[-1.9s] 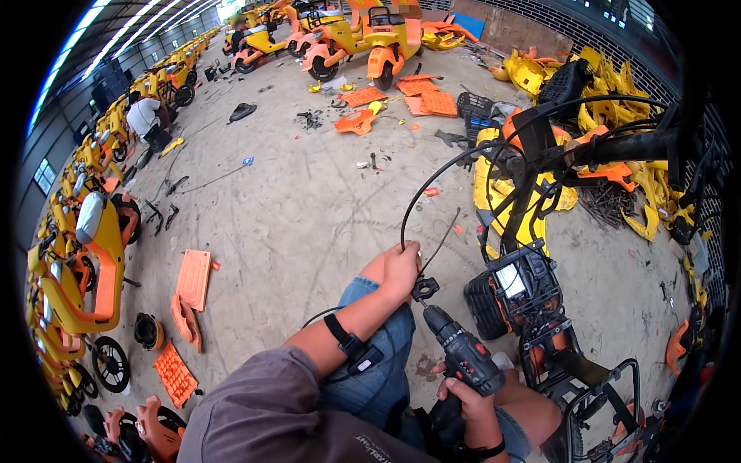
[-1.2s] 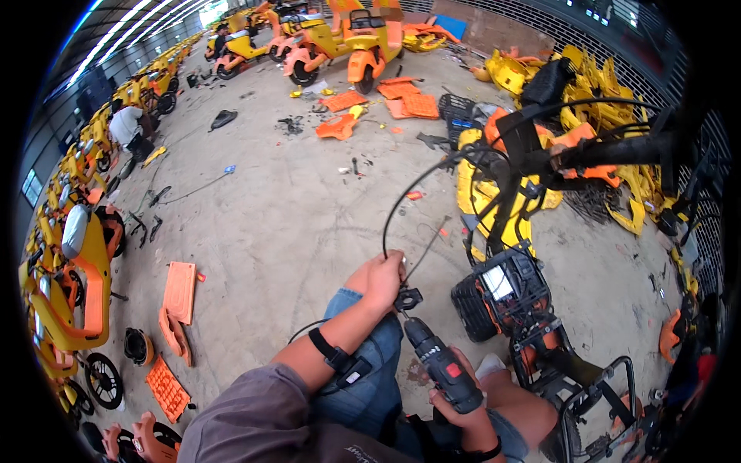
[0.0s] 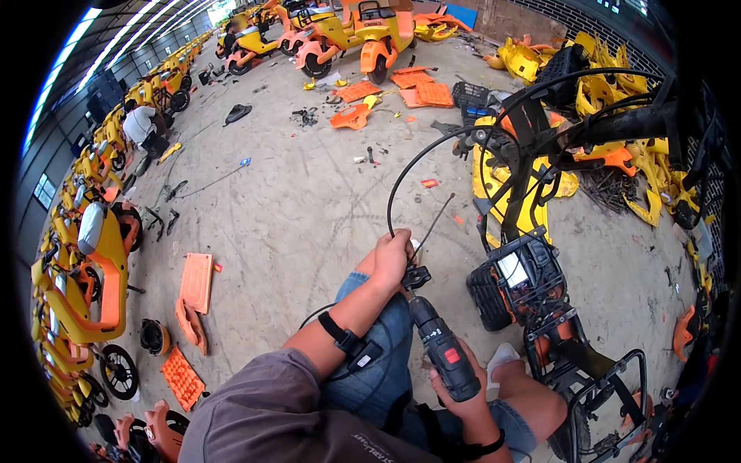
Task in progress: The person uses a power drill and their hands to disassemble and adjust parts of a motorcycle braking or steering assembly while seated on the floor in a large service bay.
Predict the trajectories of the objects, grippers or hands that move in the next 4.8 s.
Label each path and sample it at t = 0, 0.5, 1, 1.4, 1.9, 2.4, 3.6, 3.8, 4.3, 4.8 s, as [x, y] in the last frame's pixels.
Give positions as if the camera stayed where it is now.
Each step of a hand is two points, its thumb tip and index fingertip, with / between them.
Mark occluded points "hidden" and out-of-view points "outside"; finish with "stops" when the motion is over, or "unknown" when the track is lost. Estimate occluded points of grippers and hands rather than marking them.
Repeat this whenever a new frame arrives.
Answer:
black cordless power drill: [447, 354] [443, 356] [447, 355] [451, 358] [465, 348] [464, 349] [475, 348] [472, 343] [473, 343] [461, 350]
right hand: [432, 376]/[456, 338] [429, 378]/[451, 336] [430, 378]/[448, 342] [437, 379]/[454, 344] [448, 371]/[454, 348] [446, 371]/[459, 342] [454, 366]/[456, 345] [452, 366]/[455, 345] [453, 367]/[454, 348] [444, 373]/[460, 342]

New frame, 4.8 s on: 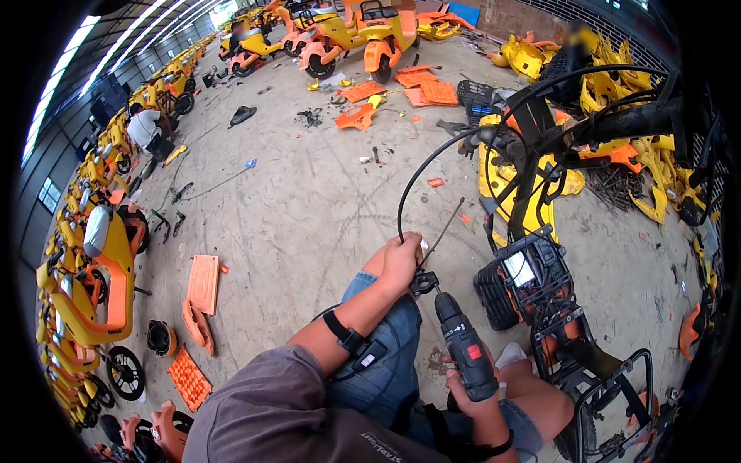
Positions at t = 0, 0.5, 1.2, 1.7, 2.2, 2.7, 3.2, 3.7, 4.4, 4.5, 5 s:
black cordless power drill: [468, 351] [473, 349] [475, 350] [479, 347] [482, 346] [501, 345] [502, 361] [566, 285] [568, 292] stops
black brake lever clamp assembly with cables: [423, 281] [422, 282] [417, 282] [419, 278] [420, 278] [416, 273] [410, 273] [407, 271] [412, 271] [416, 274] [418, 276]
left hand: [418, 233]/[417, 252] [419, 233]/[420, 252] [414, 233]/[411, 253] [412, 230]/[411, 249] [410, 230]/[409, 249] [405, 228]/[406, 246] [402, 229]/[401, 245] [401, 225]/[398, 243] [404, 226]/[402, 243] [407, 227]/[408, 244] [408, 229]/[407, 247]
right hand: [451, 374]/[467, 342] [454, 373]/[461, 350] [454, 373]/[455, 353] [458, 369]/[458, 348] [461, 366]/[462, 345] [485, 366]/[483, 338] [511, 345]/[509, 347] [554, 298]/[577, 287] [557, 314]/[578, 295] [556, 313]/[579, 296] [556, 307]/[580, 297]

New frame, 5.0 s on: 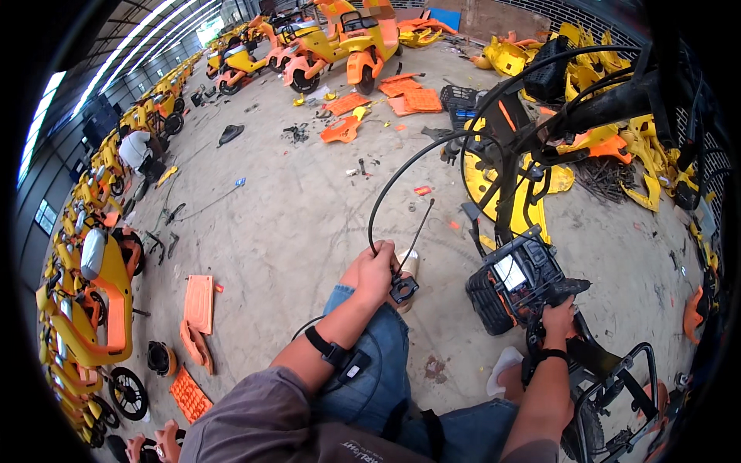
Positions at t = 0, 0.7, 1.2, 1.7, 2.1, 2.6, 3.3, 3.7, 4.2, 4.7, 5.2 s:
black brake lever clamp assembly with cables: [402, 287] [402, 287] [404, 288] [405, 285] [403, 288] [422, 306] [445, 329] [444, 325] [447, 327] [458, 332] [459, 330]
left hand: [389, 241]/[389, 259] [391, 239]/[393, 259] [394, 240]/[396, 260] [393, 239]/[396, 257] [392, 240]/[394, 260] [412, 258]/[410, 277] [438, 281]/[439, 301] [434, 278]/[436, 300] [444, 289]/[440, 301] [452, 353]/[474, 304] [457, 350]/[463, 320]
right hand: [551, 307]/[575, 295] [553, 305]/[574, 294] [553, 277]/[560, 279] [474, 315]/[474, 311] [483, 315]/[482, 338] [461, 328]/[463, 319] [457, 329]/[453, 333] [453, 331]/[445, 339] [455, 332]/[447, 343] [477, 334]/[463, 343] [483, 329]/[464, 337]

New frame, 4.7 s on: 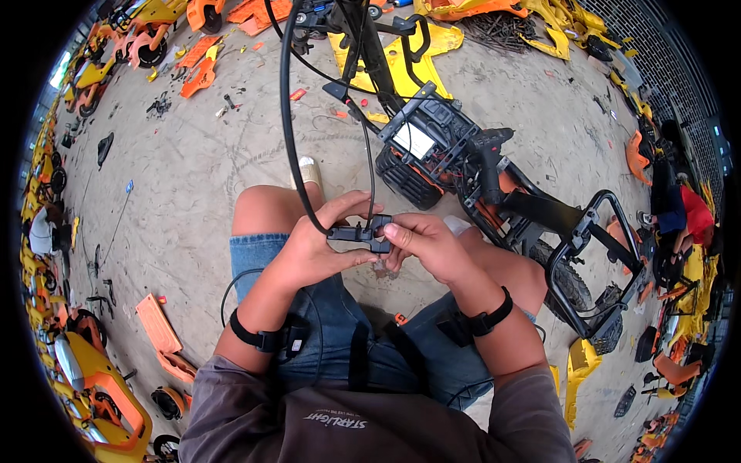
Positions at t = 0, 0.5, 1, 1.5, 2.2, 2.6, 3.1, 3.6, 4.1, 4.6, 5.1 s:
black cordless power drill: [490, 148] [490, 148] [490, 148] [490, 148] [490, 148] [490, 148] [490, 148] [488, 146] [485, 142] [536, 165] [415, 207]
black brake lever clamp assembly with cables: [367, 233] [365, 231] [366, 235] [361, 233] [364, 238] [363, 238] [368, 240] [320, 204] [262, 195] [257, 188] [276, 211]
left hand: [372, 259]/[369, 194] [374, 256]/[363, 217] [381, 264]/[357, 194] [377, 259]/[350, 211] [379, 260]/[353, 228] [380, 260]/[356, 229] [381, 263]/[361, 231] [341, 222]/[311, 195] [284, 204]/[249, 180] [272, 202]/[252, 166] [290, 239]/[274, 179]
right hand: [390, 227]/[380, 242] [393, 219]/[377, 235] [392, 224]/[373, 240] [386, 220]/[371, 236] [389, 219]/[385, 220] [389, 222]/[388, 222] [393, 227]/[393, 226] [464, 167]/[482, 165] [473, 166]/[492, 165] [495, 173]/[505, 142] [418, 236]/[412, 201]

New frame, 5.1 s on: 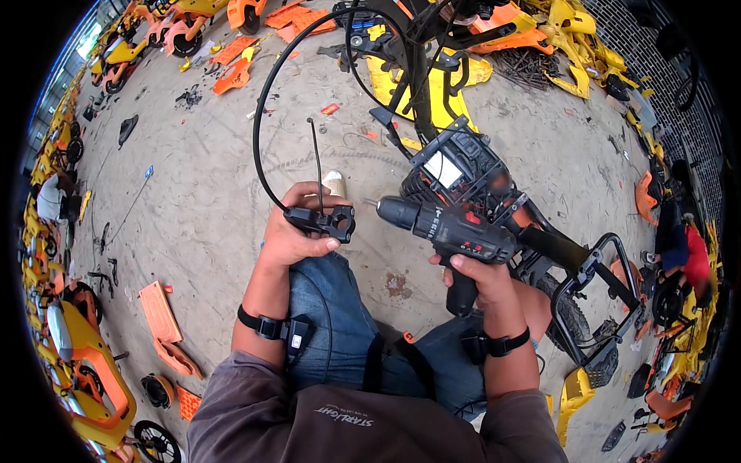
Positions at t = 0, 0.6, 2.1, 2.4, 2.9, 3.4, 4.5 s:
black cordless power drill: [455, 233] [453, 238] [461, 249] [462, 250] [462, 249] [462, 257] [456, 259]
black brake lever clamp assembly with cables: [325, 221] [326, 223] [341, 234] [340, 235] [339, 233] stops
left hand: [337, 248]/[326, 191] [339, 249]/[324, 191] [350, 257]/[341, 214] [350, 256]/[341, 215] [348, 256]/[341, 213] [341, 252]/[333, 201] [343, 258]/[337, 205]
right hand: [453, 258]/[449, 227] [451, 264]/[447, 231] [458, 281]/[452, 244] [460, 280]/[455, 248] [457, 280]/[454, 251] [463, 288]/[465, 256] [458, 292]/[460, 257]

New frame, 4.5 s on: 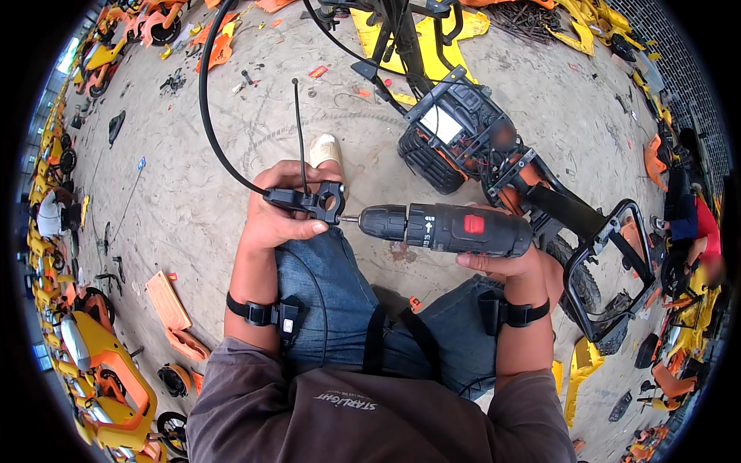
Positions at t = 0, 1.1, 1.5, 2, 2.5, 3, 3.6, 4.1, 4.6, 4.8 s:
black cordless power drill: [455, 228] [454, 231] [455, 230] [456, 229] [458, 229] [458, 228] [509, 165] [516, 145] [505, 137] [507, 141]
black brake lever clamp assembly with cables: [315, 201] [317, 201] [317, 201] [318, 202] [318, 202] [318, 198] [318, 199] [331, 195] [326, 185] [347, 190]
left hand: [326, 233]/[314, 174] [330, 230]/[317, 174] [330, 229]/[317, 174] [330, 229]/[319, 176] [331, 229]/[318, 173] [329, 224]/[317, 169] [332, 221]/[317, 170] [345, 223]/[333, 171] [337, 210]/[328, 160] [359, 220]/[353, 169]
right hand: [459, 265]/[460, 224] [458, 265]/[449, 216] [458, 263]/[450, 219] [460, 263]/[452, 220] [460, 263]/[451, 216] [460, 261]/[453, 215] [493, 182]/[489, 165] [499, 159]/[523, 149] [501, 147]/[517, 132] [450, 135]/[449, 121]

